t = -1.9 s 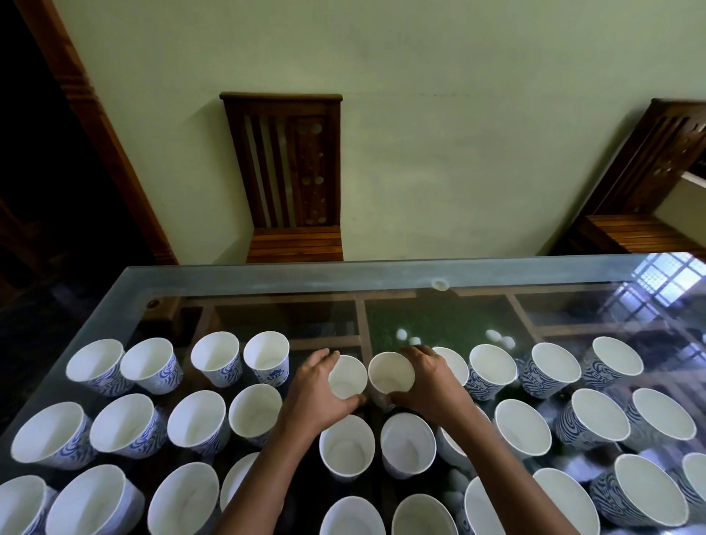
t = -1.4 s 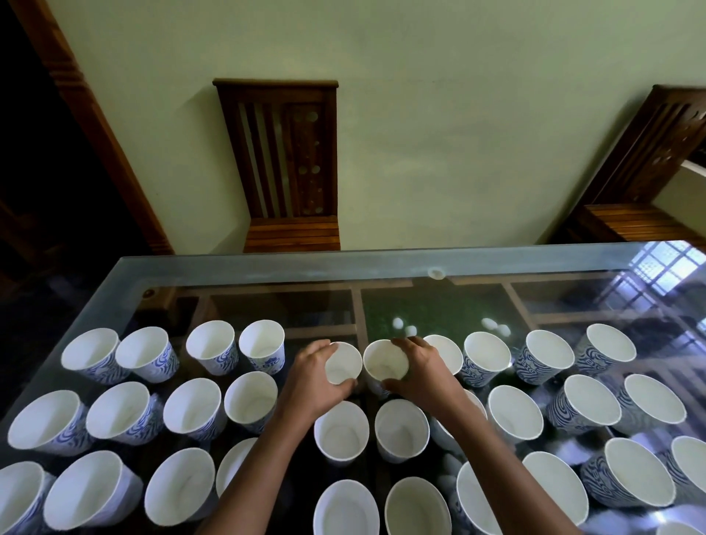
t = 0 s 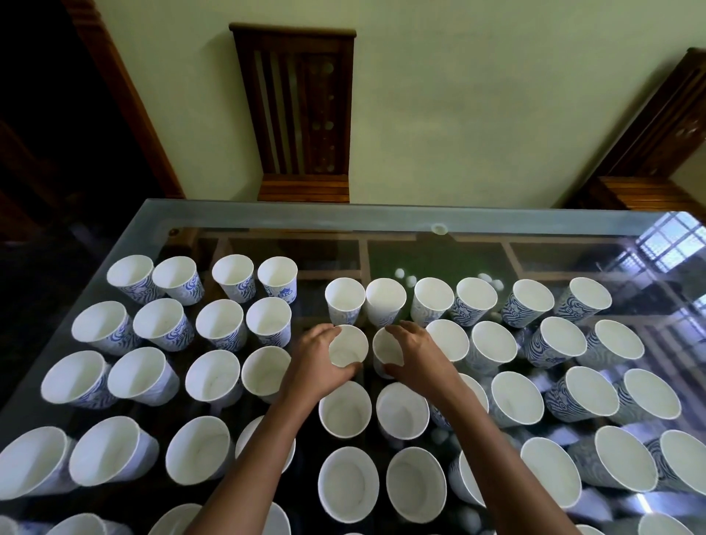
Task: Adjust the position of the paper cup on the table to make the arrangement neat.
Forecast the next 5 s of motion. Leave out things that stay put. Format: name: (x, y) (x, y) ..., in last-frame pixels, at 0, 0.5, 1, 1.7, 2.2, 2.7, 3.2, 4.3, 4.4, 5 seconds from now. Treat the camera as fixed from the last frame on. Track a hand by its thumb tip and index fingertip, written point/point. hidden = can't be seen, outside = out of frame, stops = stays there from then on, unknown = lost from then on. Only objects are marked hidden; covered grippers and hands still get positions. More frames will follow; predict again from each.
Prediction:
white paper cup with blue pattern: (180, 522) (180, 522) (180, 522) (180, 522) (180, 522) (180, 522) outside outside stops
white paper cup with blue pattern: (275, 521) (275, 521) (275, 521) (275, 521) (275, 521) (275, 521) (262, 530) outside stops
white paper cup with blue pattern: (200, 450) (200, 450) (200, 450) (200, 450) (200, 450) (200, 450) (200, 450) (200, 450) (202, 450) (214, 469)
white paper cup with blue pattern: (265, 445) (265, 445) (265, 445) (265, 445) (265, 445) (265, 445) (265, 445) (265, 445) (265, 448) (265, 468)
left hand: (359, 363)/(340, 325) (346, 396)/(326, 357) outside outside outside outside outside/(188, 495) outside/(177, 468) (190, 500)/(180, 439) (214, 500)/(205, 433)
right hand: (383, 368)/(385, 324) (371, 404)/(376, 351) outside outside outside outside outside/(255, 502) outside/(255, 461) (229, 510)/(259, 435) (234, 505)/(259, 429)

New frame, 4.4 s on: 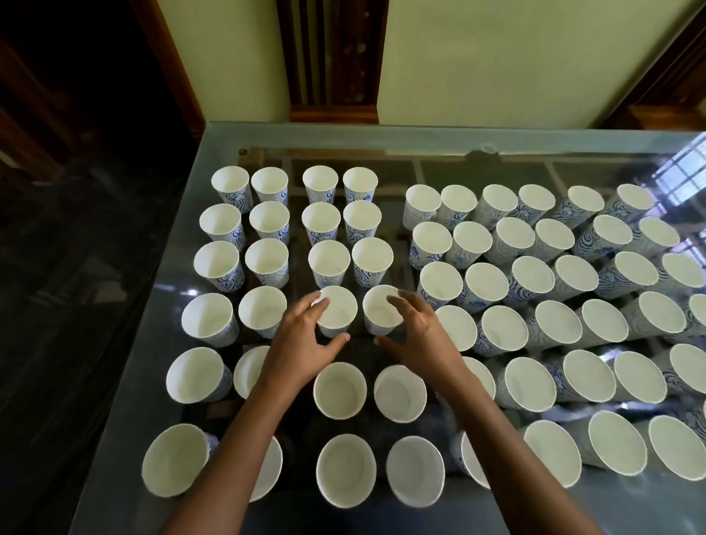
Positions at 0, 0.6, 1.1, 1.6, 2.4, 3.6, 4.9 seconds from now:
white paper cup with blue pattern: (335, 310) (344, 325) (338, 333) stops
white paper cup with blue pattern: (383, 309) (384, 324) (390, 328) stops
left hand: (346, 333)/(327, 296) (356, 339)/(336, 298) (356, 369)/(332, 329) (360, 415)/(334, 364) (358, 427)/(336, 374) (360, 519)/(346, 443) (350, 266)/(328, 235)
right hand: (376, 339)/(387, 293) (373, 340)/(380, 293) (383, 379)/(392, 325) (384, 420)/(388, 359) (389, 421)/(393, 360) (407, 514)/(398, 440) (356, 273)/(375, 235)

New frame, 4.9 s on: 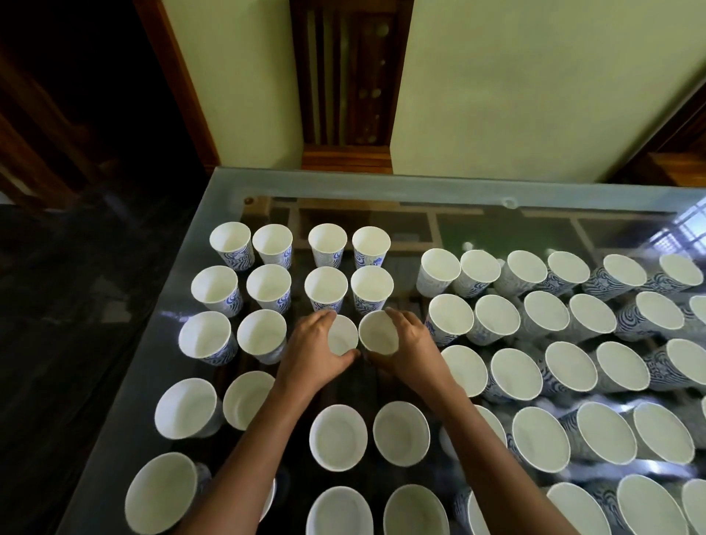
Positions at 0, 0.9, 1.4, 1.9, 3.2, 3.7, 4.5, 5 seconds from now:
white paper cup with blue pattern: (341, 336) (335, 367) stops
white paper cup with blue pattern: (378, 334) (390, 369) stops
white paper cup with blue pattern: (325, 289) (325, 289) (333, 285) (337, 306) (332, 314) stops
white paper cup with blue pattern: (372, 288) (372, 288) (368, 286) (377, 309) (382, 314) stops
white paper cup with blue pattern: (328, 244) (328, 244) (328, 244) (328, 244) (335, 251) (336, 262) (331, 266) (331, 266)
white paper cup with blue pattern: (371, 246) (371, 246) (371, 246) (371, 246) (367, 255) (369, 263) (372, 268) (372, 268)
left hand: (356, 347)/(333, 306) (353, 343)/(331, 305) (346, 291)/(327, 260) (351, 314)/(332, 278) (344, 257)/(328, 227) (346, 267)/(329, 236) (321, 370)/(306, 334) outside
right hand: (363, 357)/(387, 308) (370, 355)/(387, 301) (357, 299)/(372, 259) (364, 327)/(380, 281) (359, 265)/(366, 228) (359, 272)/(369, 236) (341, 361)/(348, 308) outside

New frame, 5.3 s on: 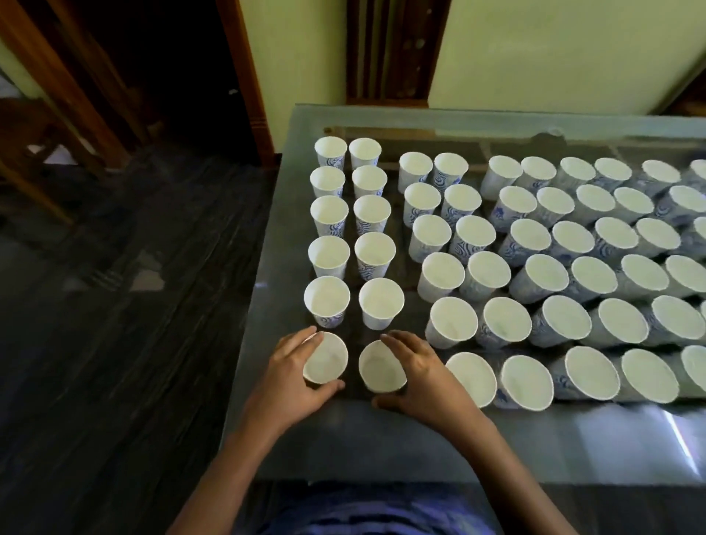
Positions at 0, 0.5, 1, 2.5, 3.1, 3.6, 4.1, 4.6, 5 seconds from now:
white paper cup with blue pattern: (451, 324) (451, 324) (451, 324) (456, 378) (469, 380) (469, 373) (454, 364) stops
white paper cup with blue pattern: (324, 359) (328, 366) (349, 381) (337, 375) (337, 375) (337, 375) (354, 378) (342, 371) (338, 369)
white paper cup with blue pattern: (382, 366) (388, 380) (395, 380) (397, 373) (387, 360) (387, 360) (397, 371) (390, 367) (392, 366)
left hand: (340, 382)/(321, 330) (337, 391)/(330, 341) (359, 406)/(355, 351) (403, 398)/(398, 340) (466, 407)/(459, 344) (463, 397)/(458, 342) (385, 395)/(376, 333) (354, 391)/(347, 334) (352, 367)/(339, 311)
right hand: (370, 397)/(377, 327) (376, 402)/(389, 341) (383, 405)/(393, 340) (436, 398)/(451, 338) (508, 407)/(519, 343) (500, 399)/(521, 343) (402, 398)/(400, 333) (385, 392)/(382, 331) (385, 351)/(388, 301)

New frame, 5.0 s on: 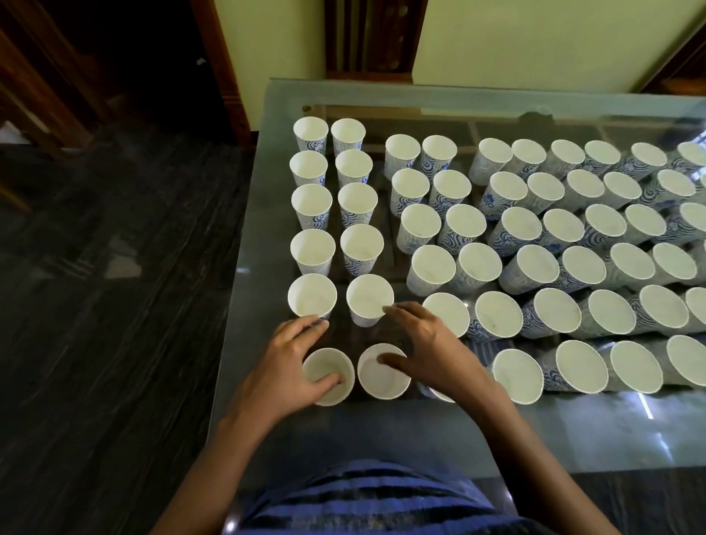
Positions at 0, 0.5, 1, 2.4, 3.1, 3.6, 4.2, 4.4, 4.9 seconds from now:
white paper cup with blue pattern: (312, 298) (312, 298) (312, 298) (322, 318) stops
white paper cup with blue pattern: (370, 299) (370, 299) (370, 299) (377, 316) (377, 317) (377, 317) (375, 315) (376, 319) (381, 323)
left hand: (342, 374)/(327, 314) (340, 402)/(336, 331) (340, 394)/(333, 329) (332, 339)/(313, 293) (337, 406)/(319, 354) (340, 406)/(323, 351) (343, 327)/(324, 288) (339, 327)/(324, 289) (332, 287)/(316, 255)
right hand: (376, 356)/(379, 302) (377, 409)/(361, 337) (375, 394)/(365, 332) (368, 349)/(373, 291) (370, 405)/(367, 342) (371, 408)/(371, 341) (360, 340)/(369, 288) (364, 340)/(372, 289) (362, 297)/(367, 251)

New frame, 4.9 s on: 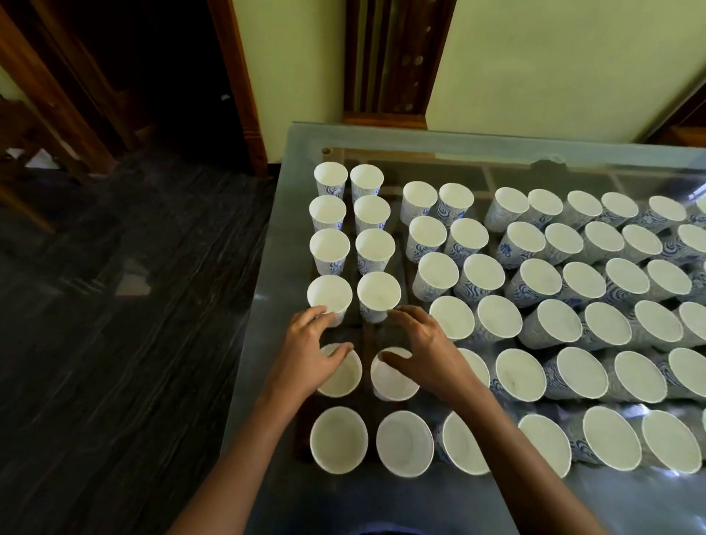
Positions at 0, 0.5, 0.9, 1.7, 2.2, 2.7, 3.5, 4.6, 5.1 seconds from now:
white paper cup with blue pattern: (330, 298) (335, 298) (343, 314) (341, 325) (341, 325) (341, 325) (341, 325) (341, 325) hidden
white paper cup with blue pattern: (378, 296) (376, 296) (384, 316) (394, 329) (394, 329) (394, 329) (394, 329) (394, 329) hidden
white paper cup with blue pattern: (330, 250) (330, 250) (330, 250) (333, 247) (336, 252) (344, 270) (342, 272) (342, 272) hidden
white paper cup with blue pattern: (374, 249) (374, 249) (374, 249) (373, 247) (373, 252) (384, 270) (389, 271) (389, 271) hidden
white paper cup with blue pattern: (328, 213) (328, 213) (328, 213) (328, 213) (328, 213) (328, 213) (332, 211) (339, 233) (337, 237)
white paper cup with blue pattern: (372, 213) (372, 213) (372, 213) (372, 213) (372, 213) (372, 213) (368, 211) (381, 235) (386, 235)
left hand: (348, 338)/(333, 304) (345, 307)/(326, 274) (354, 323)/(339, 286) (346, 260)/(329, 230) (346, 260)/(329, 232) (354, 276)/(340, 244) (344, 214)/(324, 185) (348, 224)/(334, 196) (343, 179)/(327, 151)
right hand: (378, 350)/(384, 302) (366, 311)/(373, 270) (376, 331)/(382, 282) (367, 268)/(378, 234) (364, 264)/(374, 228) (372, 283)/(383, 242) (356, 222)/(368, 188) (366, 227)/(376, 194) (349, 183)/(360, 153)

